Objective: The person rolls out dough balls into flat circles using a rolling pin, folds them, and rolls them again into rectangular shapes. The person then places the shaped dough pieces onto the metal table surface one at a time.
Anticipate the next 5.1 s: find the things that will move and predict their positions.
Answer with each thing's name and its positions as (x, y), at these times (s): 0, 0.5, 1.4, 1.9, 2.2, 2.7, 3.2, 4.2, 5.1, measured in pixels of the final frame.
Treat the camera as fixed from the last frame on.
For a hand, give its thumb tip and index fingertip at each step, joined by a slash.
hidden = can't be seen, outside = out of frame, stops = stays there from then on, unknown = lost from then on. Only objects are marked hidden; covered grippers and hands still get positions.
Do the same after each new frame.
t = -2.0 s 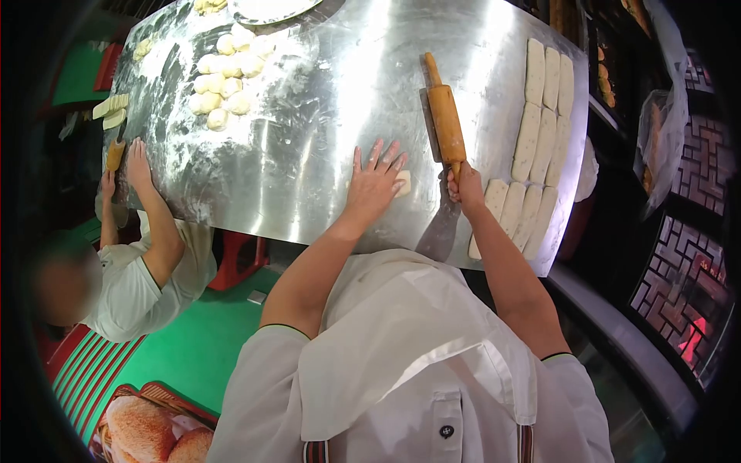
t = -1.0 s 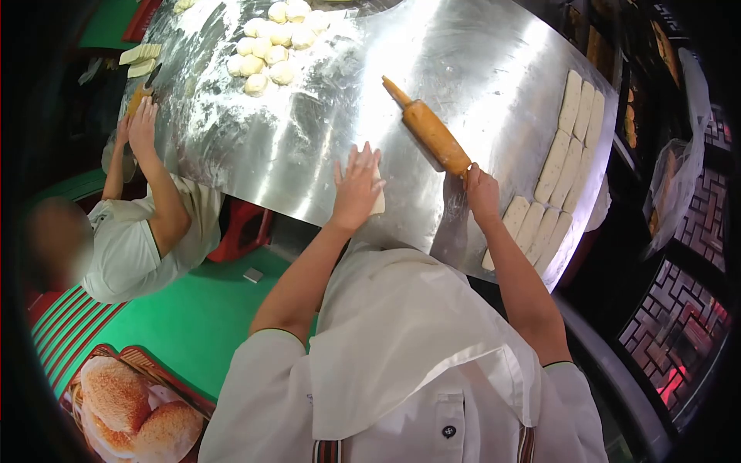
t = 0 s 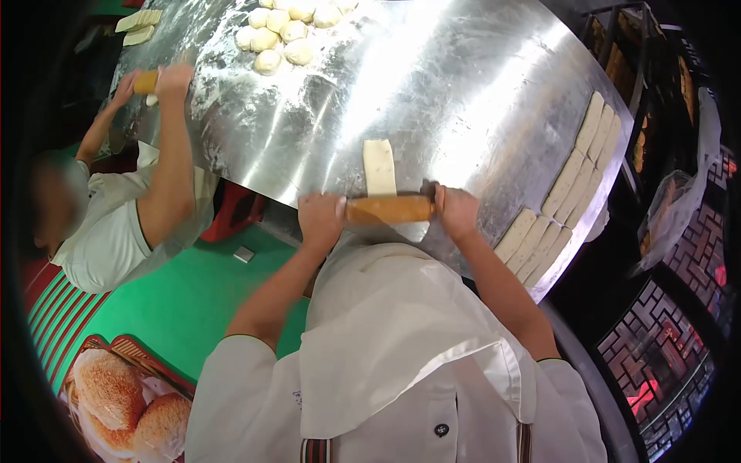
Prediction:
wooden rolling pin: (389, 210) (389, 141) (391, 126) (393, 216) (389, 203) (404, 100) (434, 90) stops
rectangular dough strip: (380, 171) (380, 171) (380, 171) (380, 171) (380, 171) (380, 171) (379, 168) (539, 173) (543, 172)
left hand: (345, 201)/(338, 207) (338, 109)/(328, 129) (341, 89)/(329, 107) (347, 208)/(343, 209) (340, 196)/(336, 200) (308, 57)/(306, 58) (379, 127)/(376, 112) (566, 153)/(559, 146) (533, 189)/(531, 171)
right hand: (437, 187)/(441, 197) (442, 106)/(449, 124) (445, 89)/(452, 106) (437, 204)/(442, 214) (437, 189)/(442, 201) (455, 97)/(460, 115) (457, 127)/(465, 114) (541, 211)/(540, 203) (568, 222)/(573, 214)

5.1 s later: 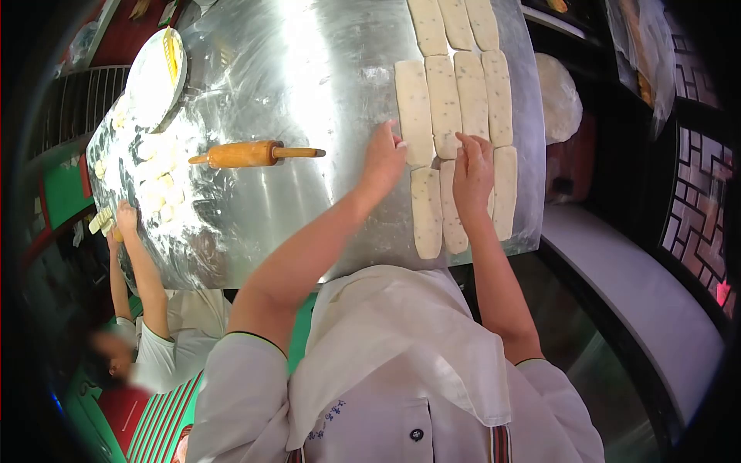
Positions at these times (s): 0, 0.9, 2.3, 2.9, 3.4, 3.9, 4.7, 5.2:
wooden rolling pin: (243, 154) (243, 154) (285, 163) (283, 166) (283, 168) (284, 172) (286, 165) (290, 166)
round dough piece: (166, 213) (166, 213) (217, 220) (218, 231) (249, 232) (260, 233) (160, 170) (161, 102)
left hand: (402, 145)/(393, 126) (285, 245)/(286, 234) (228, 227)/(217, 215) (225, 233)/(211, 222) (261, 240)/(244, 224) (275, 243)/(254, 218) (149, 170)/(155, 162) (169, 107)/(162, 98)
right hand: (460, 150)/(461, 136) (345, 122)/(349, 86) (334, 194)/(345, 182) (332, 193)/(341, 179) (333, 194)/(342, 183) (338, 190)/(344, 187) (321, 191)/(339, 172) (330, 179)/(346, 168)

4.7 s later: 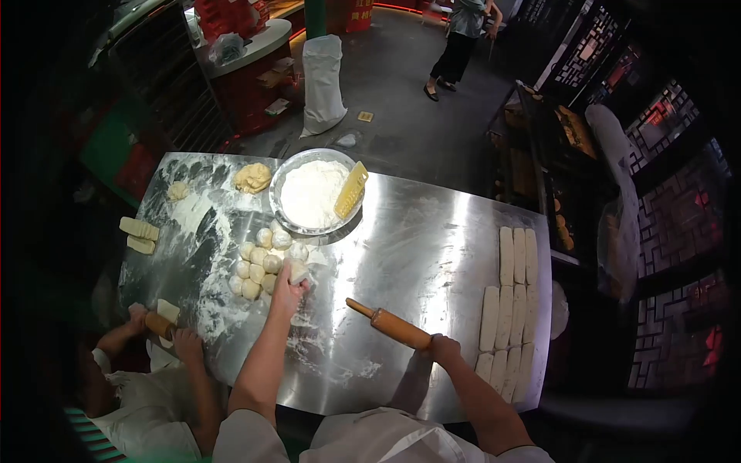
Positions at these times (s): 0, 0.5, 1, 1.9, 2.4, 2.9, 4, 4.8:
wooden rolling pin: (401, 330) (400, 331) (402, 330) (399, 332) (401, 350) (416, 361) (373, 351) (421, 350)
round dough piece: (298, 273) (304, 209) (316, 211) (344, 354) (375, 381) hidden (368, 371) (310, 340)
left hand: (290, 265)/(296, 263) (310, 222)/(308, 208) (319, 223)/(314, 206) (348, 362)/(338, 344) (381, 385)/(373, 372) (392, 371)/(376, 350) (336, 331)/(328, 311) (310, 348)/(305, 343)
right hand: (420, 356)/(432, 346) (424, 350)/(435, 345) (422, 352)/(435, 343) (420, 357)/(428, 350) (427, 370)/(432, 364) (435, 382)/(444, 370) (406, 320)/(414, 327) (448, 359)/(447, 370)

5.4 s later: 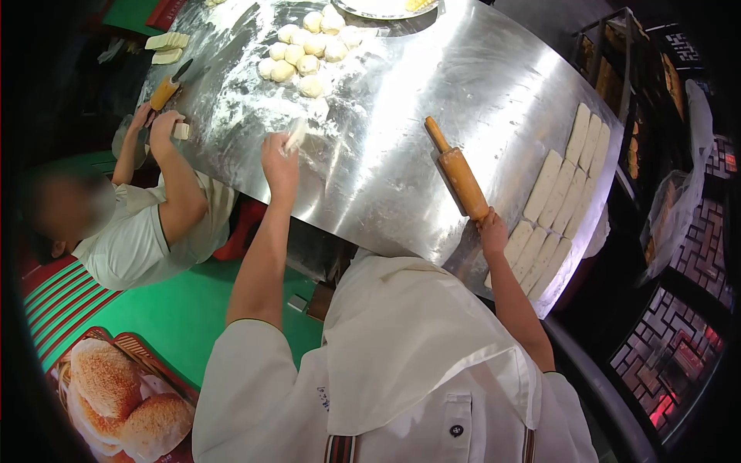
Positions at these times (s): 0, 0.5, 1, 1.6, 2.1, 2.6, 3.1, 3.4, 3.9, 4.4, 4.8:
wooden rolling pin: (463, 183) (450, 193) (423, 160) (421, 167) (415, 225) (452, 196) (454, 194) (472, 186) (422, 176) (412, 216) (414, 222)
round dough piece: (296, 135) (407, 195) (409, 184) (409, 184) (410, 182) (326, 116) (360, 104) (409, 156) (424, 166) (424, 166) (426, 178)
left hand: (297, 146)/(288, 140) (398, 211)/(396, 203) (386, 120)/(373, 138) (385, 131)/(376, 143) (398, 156)/(391, 150) (321, 152)/(321, 140) (364, 138)/(363, 131) (402, 190)/(407, 183) (385, 140)/(376, 151) (373, 198)/(369, 200) (426, 153)/(424, 147)
right hand: (488, 208)/(481, 222) (487, 211)/(484, 225) (474, 141)/(475, 155) (468, 147)/(469, 161) (454, 223)/(457, 234) (482, 219)/(471, 234) (478, 220)/(474, 230) (497, 218)/(488, 228) (467, 170)/(469, 184) (452, 218)/(454, 225) (454, 223)/(457, 235)

